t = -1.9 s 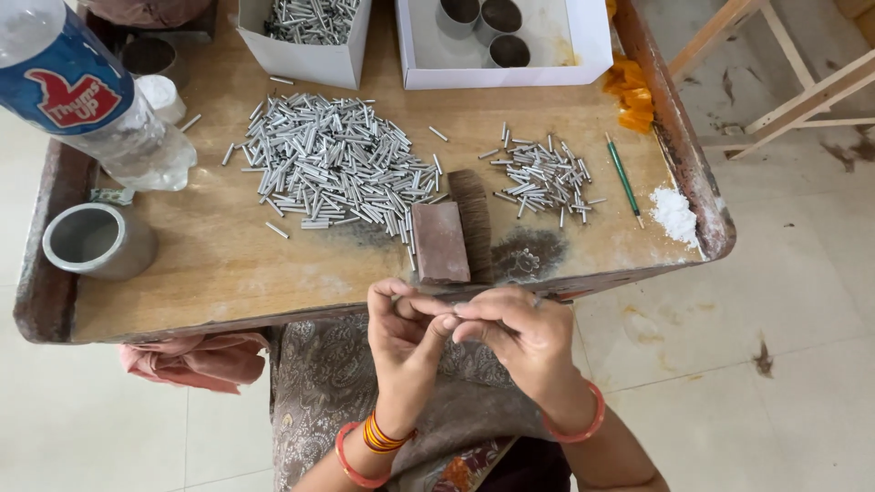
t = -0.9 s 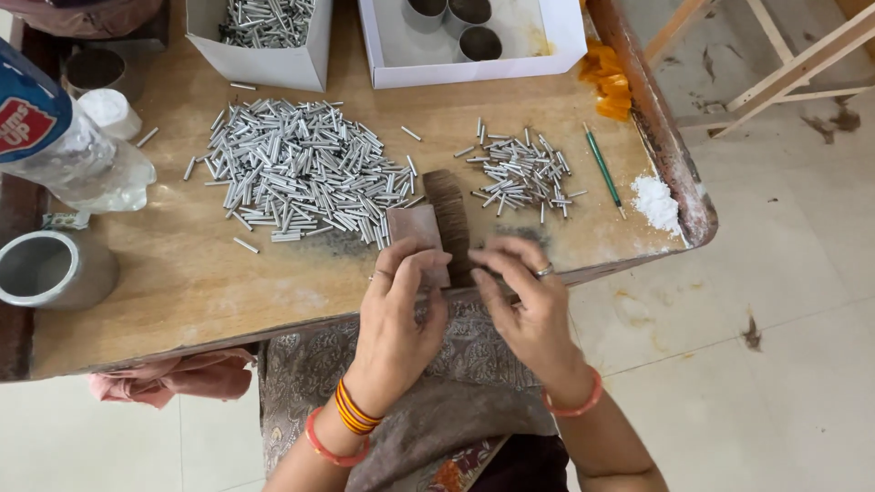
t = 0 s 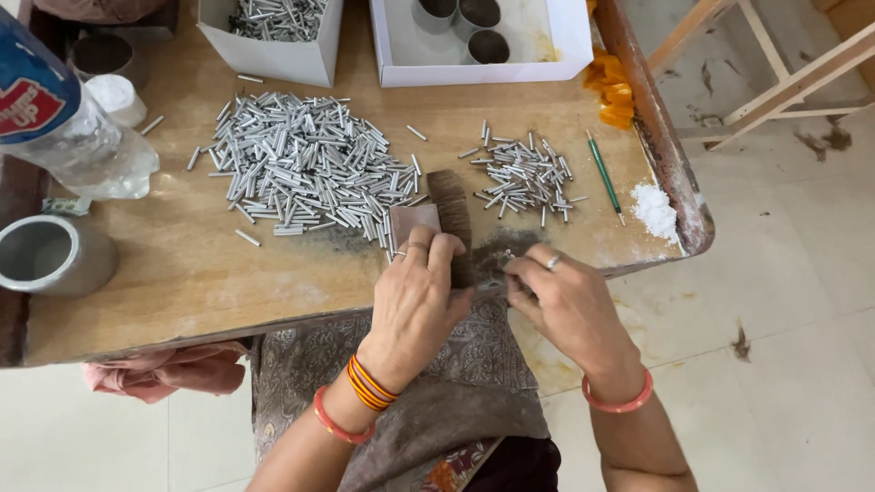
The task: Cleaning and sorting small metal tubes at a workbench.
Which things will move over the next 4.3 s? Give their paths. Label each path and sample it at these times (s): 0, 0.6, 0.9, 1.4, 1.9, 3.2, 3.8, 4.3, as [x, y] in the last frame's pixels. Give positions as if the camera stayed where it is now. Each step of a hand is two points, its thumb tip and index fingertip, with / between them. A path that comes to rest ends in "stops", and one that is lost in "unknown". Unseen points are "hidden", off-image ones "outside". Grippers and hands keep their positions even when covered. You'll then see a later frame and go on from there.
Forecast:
left hand: [466, 292]/[459, 249] [481, 332]/[457, 277] [457, 329]/[443, 286] [323, 232]/[320, 227] [460, 323]/[457, 302] [446, 326]/[408, 303] [453, 327]/[469, 319] [462, 315]/[462, 325]
right hand: [509, 285]/[510, 270] [490, 339]/[494, 329] [461, 352]/[475, 329] [511, 266]/[509, 265] [491, 313]/[487, 311] [468, 349]/[468, 292] [485, 320]/[481, 312] [477, 318]/[477, 320]

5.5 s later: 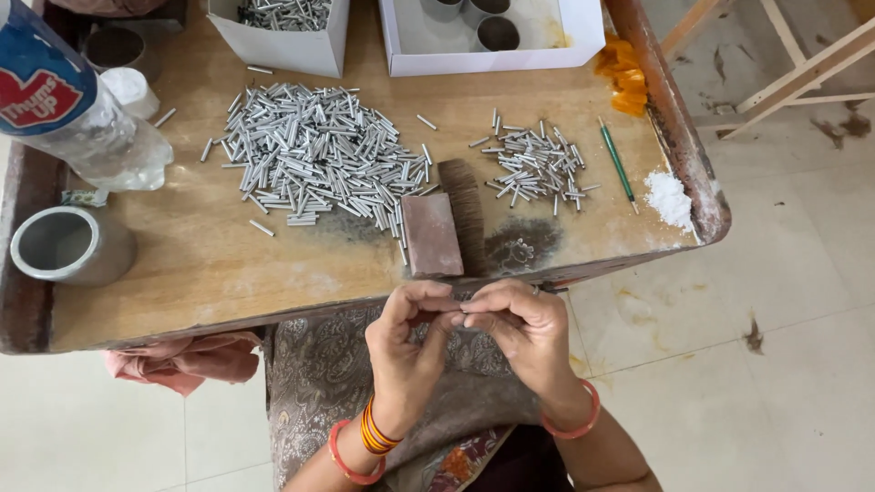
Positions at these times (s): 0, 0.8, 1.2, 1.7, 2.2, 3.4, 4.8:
small silver metal tube: [458, 310] [442, 302] [474, 313] hidden hidden hidden hidden
left hand: [454, 314]/[441, 290] [437, 303]/[411, 298] [461, 313]/[436, 304] [469, 279]/[460, 225] [461, 257]/[466, 226] [469, 308]/[463, 271] [353, 222]/[351, 215]
right hand: [469, 319]/[472, 308] [483, 350]/[502, 287] [490, 313]/[485, 300] [531, 290]/[535, 227] [487, 256]/[484, 238] [512, 275]/[518, 261] [513, 255]/[512, 251]

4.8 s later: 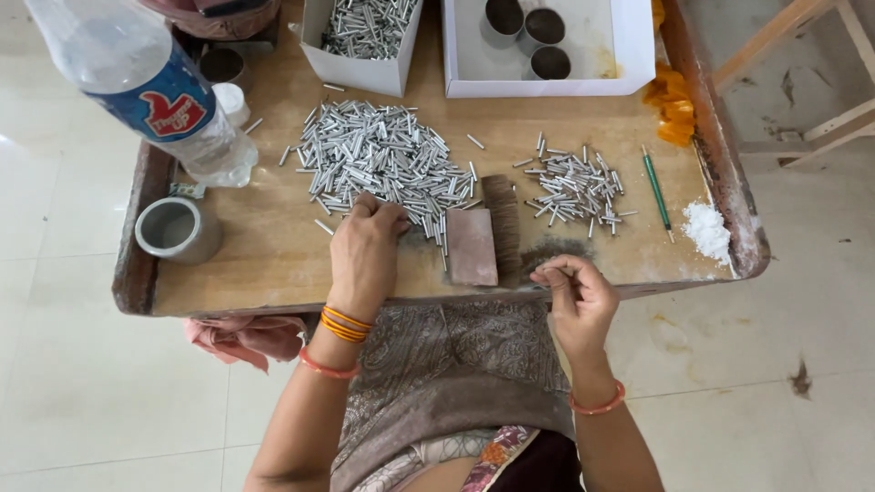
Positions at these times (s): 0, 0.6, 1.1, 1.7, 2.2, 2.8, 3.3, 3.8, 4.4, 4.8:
small silver metal tube: hidden [515, 297] [507, 311] [500, 310] [500, 316] hidden hidden hidden hidden hidden
left hand: [403, 222]/[402, 216] [506, 304]/[502, 285] [499, 316]/[463, 272] [487, 311]/[452, 283] [487, 318]/[449, 288] [501, 286]/[491, 234] [503, 268]/[510, 242] [513, 266]/[510, 255] [504, 293]/[496, 263] [524, 311]/[506, 267]
right hand: [550, 266]/[549, 262] [541, 299]/[536, 295] [518, 310]/[519, 307] [508, 316]/[507, 305] [511, 330]/[508, 299] [573, 259]/[567, 215] [525, 274]/[522, 257] [521, 266]/[527, 254] [548, 275]/[556, 264] [534, 323]/[541, 315]

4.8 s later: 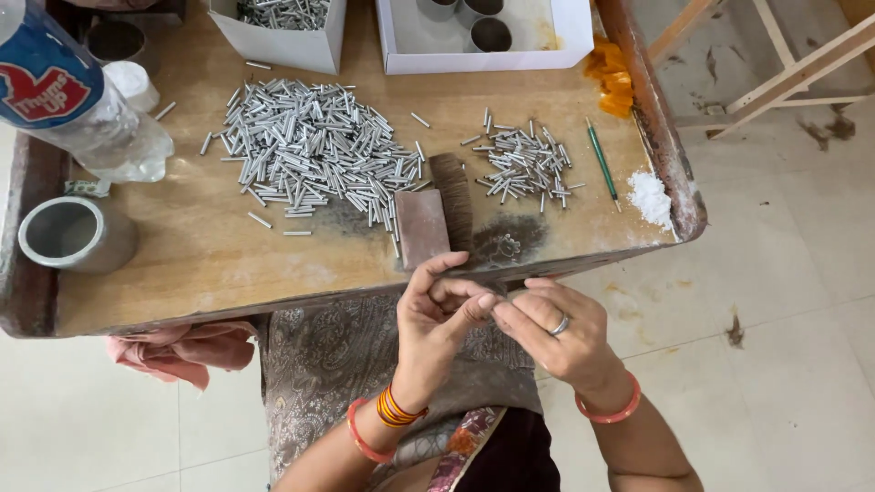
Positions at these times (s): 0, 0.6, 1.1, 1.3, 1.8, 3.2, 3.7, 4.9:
small silver metal tube: hidden hidden hidden hidden [475, 301] [453, 310] hidden hidden
left hand: [486, 301]/[464, 257] [395, 259]/[398, 253] [356, 205]/[355, 203] [361, 214]/[364, 211] [467, 307]/[432, 276] [449, 310]/[403, 291] [469, 277]/[440, 231] [463, 236]/[459, 224]
right hand: [496, 313]/[502, 304] [505, 275]/[503, 273] [504, 251]/[505, 247] [506, 254]/[505, 248] [490, 299]/[487, 296] [463, 313]/[463, 303] [518, 245]/[529, 199] [507, 235]/[512, 228]

